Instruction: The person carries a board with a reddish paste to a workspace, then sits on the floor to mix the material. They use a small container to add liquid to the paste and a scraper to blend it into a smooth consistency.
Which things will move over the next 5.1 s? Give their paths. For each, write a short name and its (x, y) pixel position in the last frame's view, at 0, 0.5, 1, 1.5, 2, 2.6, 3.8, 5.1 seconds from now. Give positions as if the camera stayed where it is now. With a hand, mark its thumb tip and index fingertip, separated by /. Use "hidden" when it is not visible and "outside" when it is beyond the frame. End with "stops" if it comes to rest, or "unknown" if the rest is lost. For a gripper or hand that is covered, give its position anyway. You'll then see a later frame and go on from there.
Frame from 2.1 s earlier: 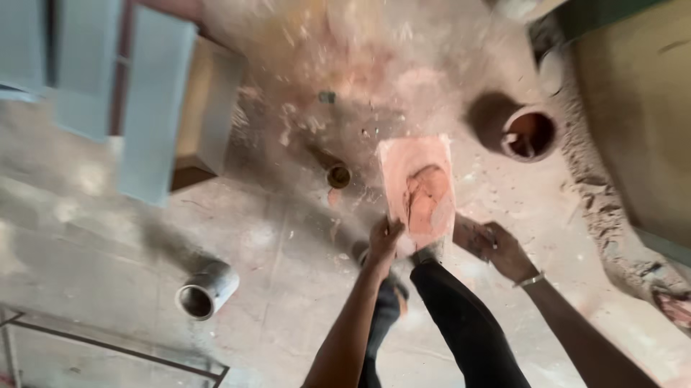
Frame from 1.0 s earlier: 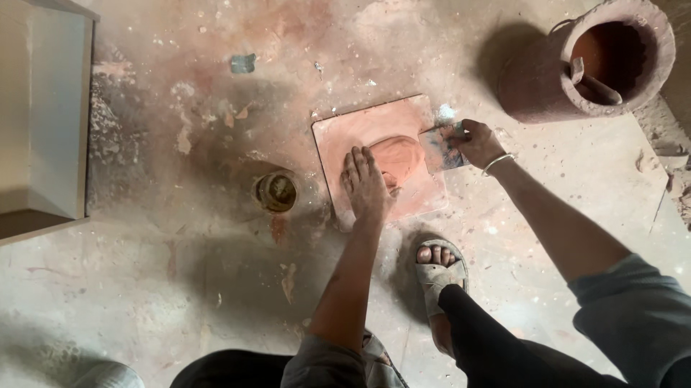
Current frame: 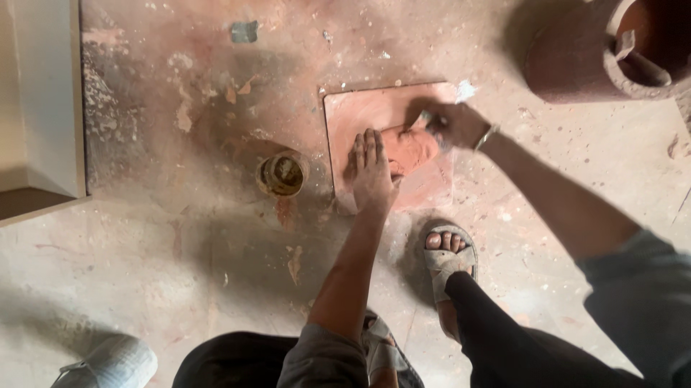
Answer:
pink-stained square mixing board: (391, 147) (380, 133) stops
reddish clay-like paste: (406, 151) (394, 152) (395, 147) (382, 146) (386, 140) (380, 139) (377, 137) (367, 142)
flat metal scraper: (430, 127) (446, 157) (453, 173) (464, 158) stops
left hand: (404, 175)/(376, 121) (396, 183)/(382, 133) (385, 142)/(383, 134) (376, 153)/(372, 142) (383, 147)/(374, 132) (380, 155)/(361, 138) (379, 149)/(366, 135) (358, 154)/(343, 134)
right hand: (423, 124)/(417, 107) (450, 144)/(451, 136) (446, 150)/(451, 127) (387, 166)/(397, 157) (395, 155)/(395, 137) (391, 147)/(397, 138) (391, 146)/(401, 140) (386, 163)/(360, 112)

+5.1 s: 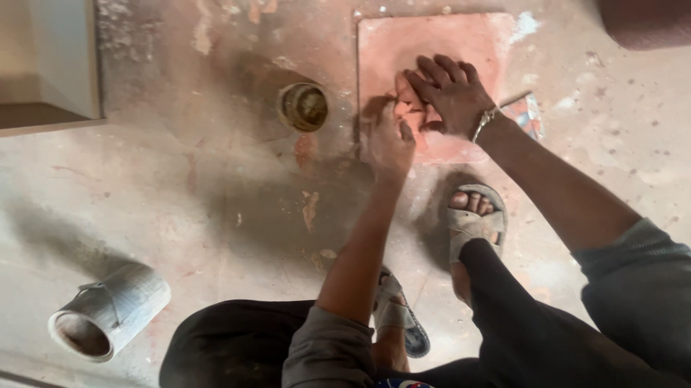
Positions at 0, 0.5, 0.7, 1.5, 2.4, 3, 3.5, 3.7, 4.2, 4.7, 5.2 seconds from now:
reddish clay-like paste: (416, 102) (423, 100) (426, 98) (437, 94) (434, 99) (435, 101) (433, 103) (441, 94) (443, 96) (442, 96) (437, 101)
flat metal scraper: (523, 116) (506, 96) (499, 87) (476, 58) (416, 59) (402, 71) (426, 80) (480, 48) (491, 111) (465, 109) (453, 119)
left hand: (404, 115)/(390, 92) (406, 112)/(378, 84) (411, 109)/(377, 76) (432, 135)/(400, 67) (434, 141)/(389, 74) (436, 134)/(381, 70) (443, 130)/(389, 68) (440, 129)/(398, 61) (440, 136)/(411, 71) (411, 134)/(413, 68) (406, 124)/(409, 64)

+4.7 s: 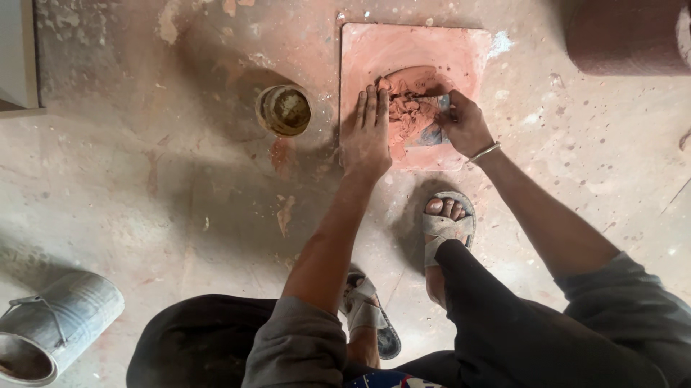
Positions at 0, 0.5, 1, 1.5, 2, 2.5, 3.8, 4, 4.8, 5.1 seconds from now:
reddish clay-like paste: (410, 106) (406, 110) (402, 113) (402, 109) (405, 104) (410, 100) (380, 88) (389, 84) (392, 111) (401, 112)
flat metal scraper: (432, 121) (421, 129) (413, 148) (397, 153) (431, 104) (497, 64) (463, 77) (457, 79) (480, 79) (480, 79)
left hand: (380, 140)/(383, 77) (375, 130)/(380, 72) (368, 127)/(378, 78) (378, 127)/(377, 72) (358, 105)/(360, 74) (405, 101)/(382, 70) (386, 76)/(356, 29) (380, 69)/(361, 36) (379, 103)/(372, 76) (397, 117)/(387, 83)
right hand: (431, 111)/(427, 97) (421, 121)/(409, 95) (416, 130)/(415, 107) (404, 125)/(401, 106) (434, 104)/(436, 93) (519, 46)/(518, 33) unknown

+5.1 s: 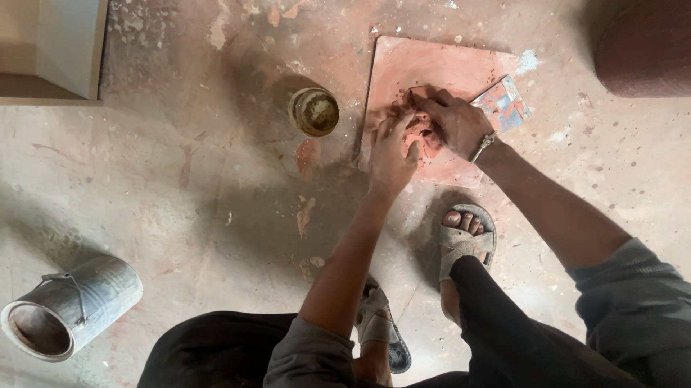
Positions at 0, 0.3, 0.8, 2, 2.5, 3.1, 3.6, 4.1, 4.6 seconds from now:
reddish clay-like paste: (422, 131) (423, 124) (420, 118) (409, 116) (411, 116) (410, 114) (414, 119) (425, 124) (400, 114)
left hand: (418, 136)/(410, 104) (415, 127)/(407, 106) (416, 105)/(416, 90) (416, 114)/(410, 100) (415, 103)/(395, 93) (425, 127)/(405, 131) (413, 123)/(402, 119) (413, 119)/(411, 94) (398, 114)/(399, 104)
right hand: (425, 119)/(406, 89) (423, 121)/(417, 90) (422, 120)/(411, 90) (406, 124)/(397, 96) (408, 122)/(400, 100) (413, 120)/(407, 105) (413, 117)/(408, 104) (424, 130)/(419, 87) (390, 137)/(375, 82)

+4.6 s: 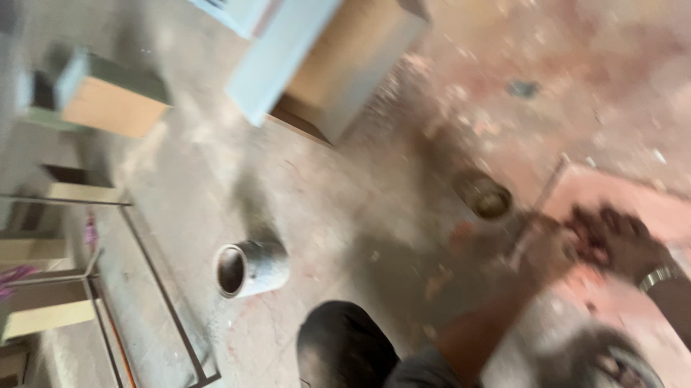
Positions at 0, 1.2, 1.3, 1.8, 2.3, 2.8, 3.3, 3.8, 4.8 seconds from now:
reddish clay-like paste: (585, 239) (610, 259) (609, 261) (605, 258) (613, 257) (602, 252) (609, 252) (613, 252) (613, 244)
left hand: (584, 238)/(586, 230) (605, 237)/(604, 220) (603, 238)/(605, 222) (583, 244)/(582, 226) (619, 254)/(603, 209) (598, 250)/(598, 219) (598, 239)/(600, 214) (609, 228)/(603, 220) (621, 255)/(602, 242)
right hand: (565, 256)/(565, 203) (612, 235)/(604, 216) (612, 237)/(611, 224) (619, 266)/(616, 222) (607, 270)/(615, 230) (624, 258)/(612, 222) (627, 243)/(626, 224) (638, 250)/(630, 217) (621, 247)/(621, 231)

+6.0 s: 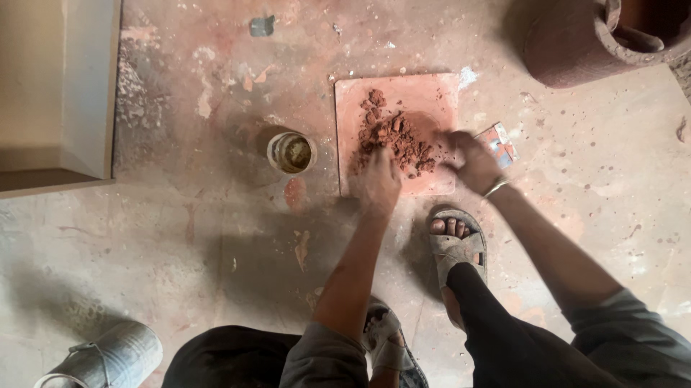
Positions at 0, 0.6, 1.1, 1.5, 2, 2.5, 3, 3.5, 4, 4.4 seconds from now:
reddish clay-like paste: (397, 140) (385, 142) (377, 129) (386, 144) (386, 139) (387, 138) (386, 138) (386, 138) (383, 133) (389, 139)
left hand: (399, 156)/(392, 149) (356, 166)/(350, 146) (363, 156)/(359, 139) (367, 154)/(362, 137) (391, 164)/(373, 140) (392, 152)/(381, 143) (383, 151)/(367, 129) (385, 148)/(380, 136) (377, 157)/(373, 144) (381, 145)/(374, 139)
right hand: (439, 160)/(439, 124) (400, 135)/(395, 118) (368, 165)/(356, 138) (387, 136)/(369, 127) (386, 148)/(371, 119) (388, 138)/(386, 122) (389, 137)/(383, 123) (382, 143)/(374, 126) (395, 157)/(380, 128) (395, 130)/(402, 127)

